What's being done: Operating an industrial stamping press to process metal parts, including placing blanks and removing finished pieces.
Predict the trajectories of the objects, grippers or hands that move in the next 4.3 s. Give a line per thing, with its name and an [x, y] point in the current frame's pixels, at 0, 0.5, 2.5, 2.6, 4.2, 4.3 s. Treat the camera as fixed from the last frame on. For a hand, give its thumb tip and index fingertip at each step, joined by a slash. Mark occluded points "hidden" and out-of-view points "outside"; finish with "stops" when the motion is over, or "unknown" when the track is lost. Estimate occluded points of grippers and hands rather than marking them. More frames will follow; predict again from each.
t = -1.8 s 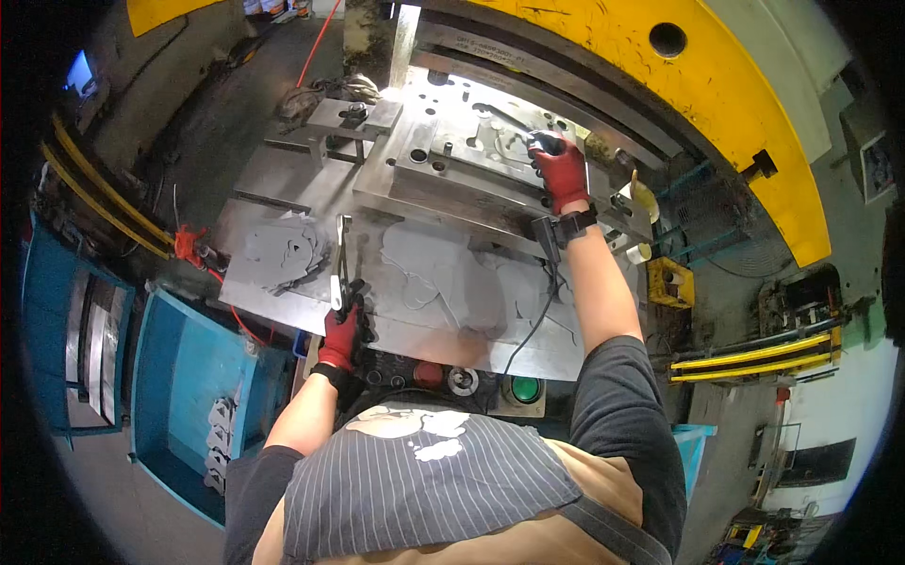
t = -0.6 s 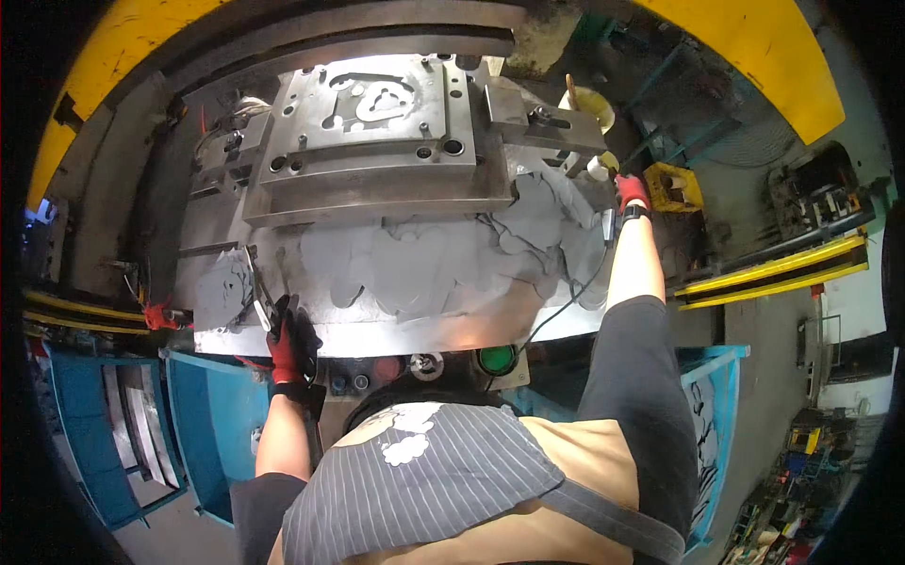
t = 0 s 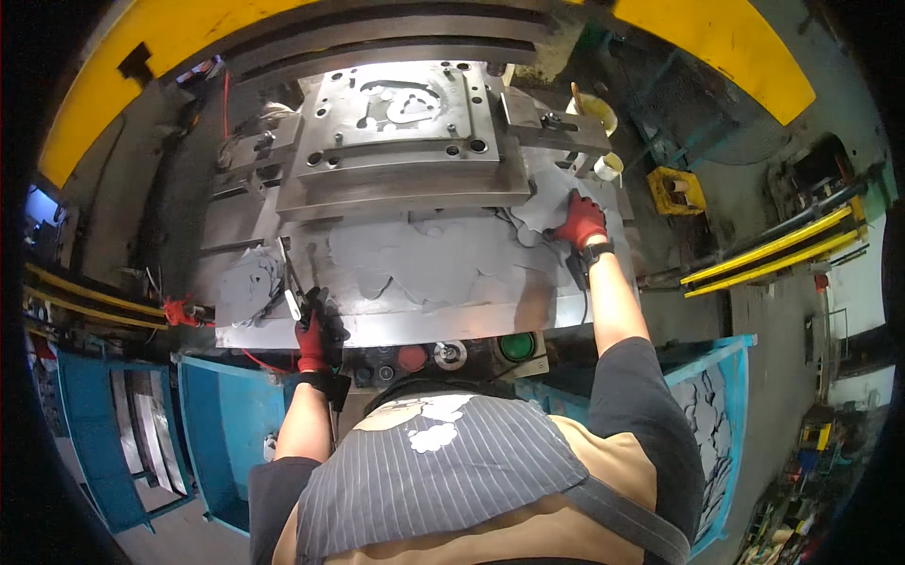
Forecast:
metal locking pliers: [291, 280] [302, 278] [310, 276] [312, 276] [269, 381] [268, 382]
flat gray metal blank: [549, 198] [561, 158] [401, 97] [402, 98] [388, 107] [388, 107]
left hand: [319, 307]/[322, 294] [325, 310]/[330, 307] [332, 309]/[334, 311] [333, 309]/[335, 312] [285, 384]/[279, 378] [307, 378]/[300, 368]
right hand: [555, 234]/[579, 191] [605, 180]/[594, 171] [441, 85]/[447, 75] [440, 85]/[445, 76] [551, 346]/[549, 335] [538, 347]/[532, 336]

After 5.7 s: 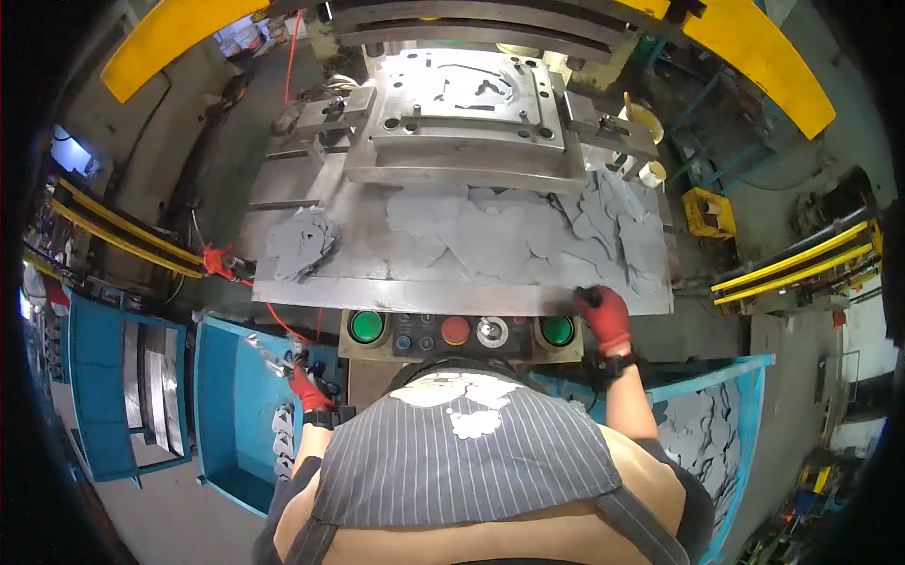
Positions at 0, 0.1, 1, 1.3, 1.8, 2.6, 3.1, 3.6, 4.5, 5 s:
metal locking pliers: [271, 356] [258, 348] [451, 108] [456, 74] [453, 110] [295, 262] [269, 266] [346, 233] [357, 234] [354, 230]
flat gray metal blank: [470, 85] [470, 85] [470, 85] [470, 85] [477, 88] [299, 232] stops
flat gray metal blank: [506, 240] [506, 240] [589, 264] [585, 262] [573, 270] [540, 256] [525, 242] [509, 104] [475, 86] [472, 91]
left hand: [295, 356]/[301, 352] [288, 352]/[293, 346] [454, 128]/[454, 134] [459, 95]/[465, 106] [462, 124]/[451, 122] [303, 296]/[302, 296] [287, 291]/[297, 272] [366, 264]/[368, 267] [374, 267]/[376, 267] [375, 264]/[377, 266]
right hand: [578, 299]/[588, 295] [531, 281]/[547, 248] [606, 300]/[614, 283] [588, 302]/[598, 284] [580, 309]/[591, 289] [568, 284]/[566, 276] [566, 255]/[559, 230] [564, 104]/[555, 104] [507, 86]/[510, 83] [491, 99]/[497, 92]

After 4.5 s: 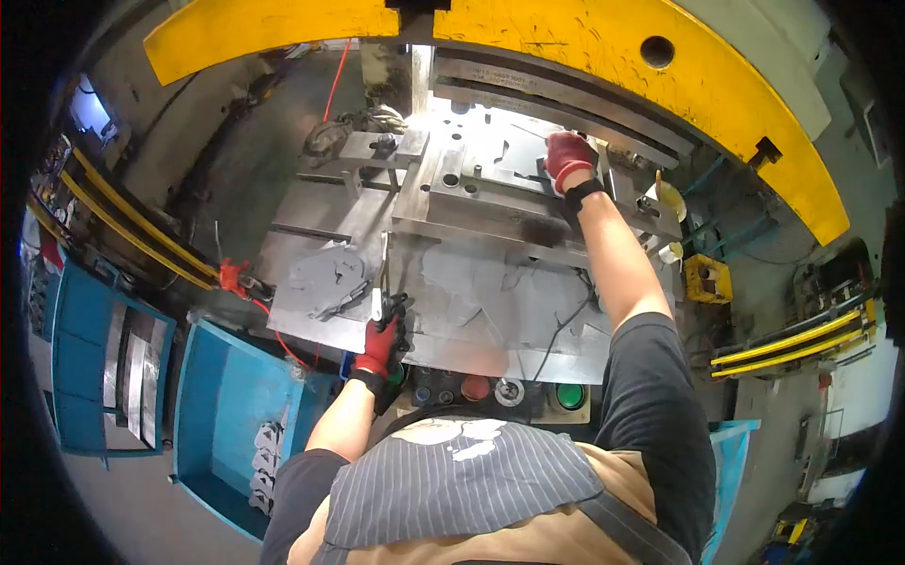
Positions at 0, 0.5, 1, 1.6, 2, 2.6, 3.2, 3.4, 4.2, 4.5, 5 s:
metal locking pliers: [382, 280] [380, 277] [293, 380] hidden hidden [259, 331] [500, 175] [512, 169] [317, 316] [296, 318] [289, 317]
flat gray metal blank: [520, 148] [520, 155] [524, 150] [524, 150] [524, 150] [524, 150] [524, 150] [547, 155] [325, 281] stops
flat gray metal blank: hidden hidden [546, 306] [546, 306] [546, 306] [528, 311] [587, 316] [611, 358] [595, 317] [573, 226] [531, 150]
left hand: [396, 316]/[397, 316] [398, 314]/[399, 316] [319, 386]/[318, 384] [380, 372]/[373, 375] [366, 379]/[362, 371] [296, 369]/[300, 363] [500, 197]/[491, 192] [514, 192]/[503, 189] [322, 346]/[319, 345] [308, 347]/[323, 333] [313, 361]/[317, 344]
right hand: [554, 155]/[556, 152] [541, 168]/[545, 160] [599, 403]/[605, 394] [572, 396]/[576, 385] [568, 390]/[571, 383] [515, 356]/[528, 310] [604, 348]/[609, 335] [630, 384]/[630, 376] [612, 357]/[612, 343] [625, 245]/[617, 227] [552, 138]/[563, 134]

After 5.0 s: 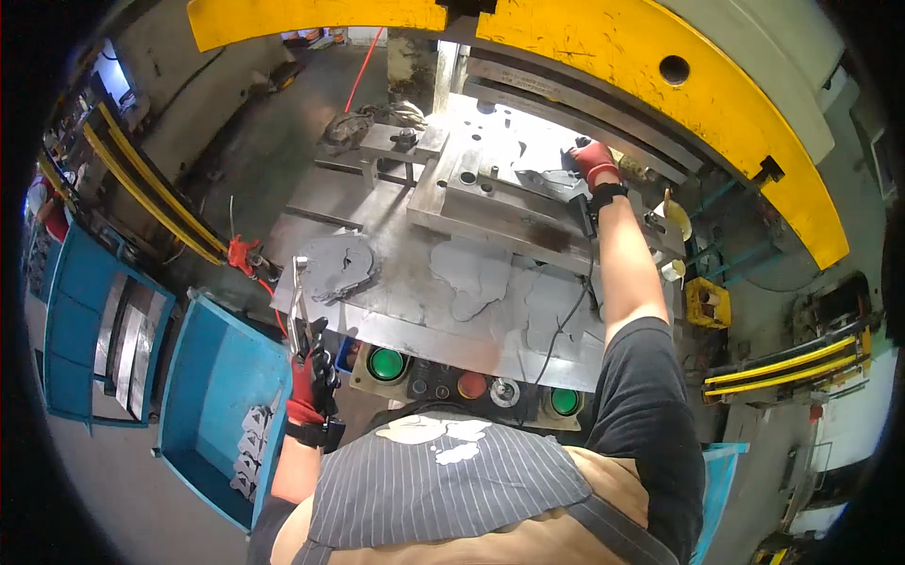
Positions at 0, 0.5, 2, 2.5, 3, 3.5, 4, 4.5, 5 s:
metal locking pliers: [298, 294] [320, 278] hidden [262, 366] [353, 250] [513, 179] [467, 196] [318, 299] [291, 282]
flat gray metal blank: [547, 160] [537, 155] hidden [551, 164] [551, 164] [551, 164] [519, 148] [335, 260] [335, 264]
flat gray metal blank: hidden hidden [551, 297] [551, 297] [555, 295] [594, 360] [591, 365] [613, 328] [584, 210]
left hand: [317, 340]/[323, 324] [331, 325]/[338, 321] [367, 369]/[360, 358] [275, 364]/[286, 362] [353, 298]/[362, 292] [505, 196]/[500, 196] [464, 233]/[466, 235] [320, 330]/[318, 329] [310, 329]/[319, 331]
right hand: [569, 150]/[579, 147] [552, 160]/[561, 149] [566, 403]/[567, 393] [600, 367]/[603, 361] [568, 289]/[586, 279] [616, 379]/[624, 363] [615, 384]/[628, 369] [623, 361]/[615, 349] [634, 235]/[624, 228]

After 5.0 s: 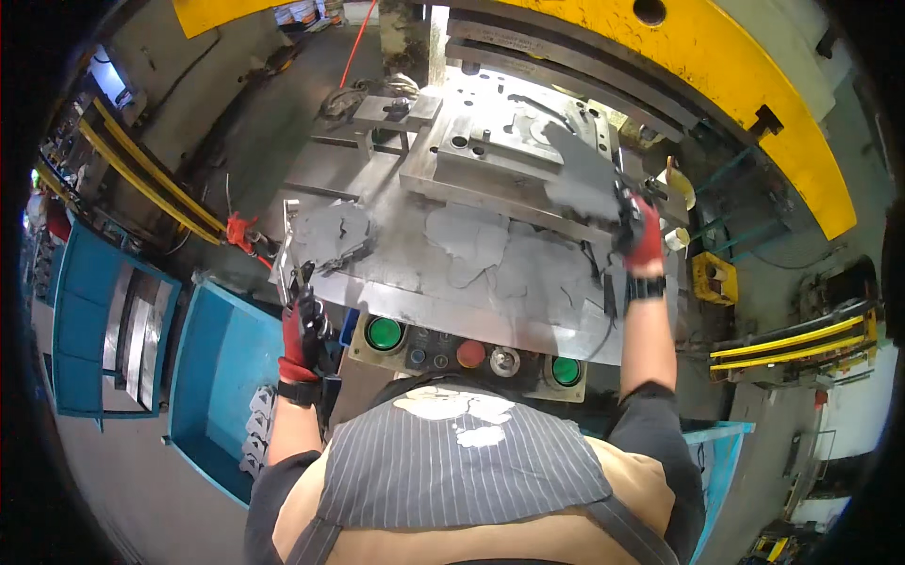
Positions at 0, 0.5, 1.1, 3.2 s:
metal locking pliers: [287, 251] [274, 288] [293, 264] hidden
flat gray metal blank: [583, 174] [536, 132] [533, 122] hidden
left hand: [306, 298]/[315, 299] [296, 326]/[302, 333] [317, 314]/[322, 311] [369, 323]/[373, 327]
right hand: [634, 199]/[624, 192] [559, 122]/[572, 121] [556, 136]/[570, 126] [570, 374]/[569, 366]

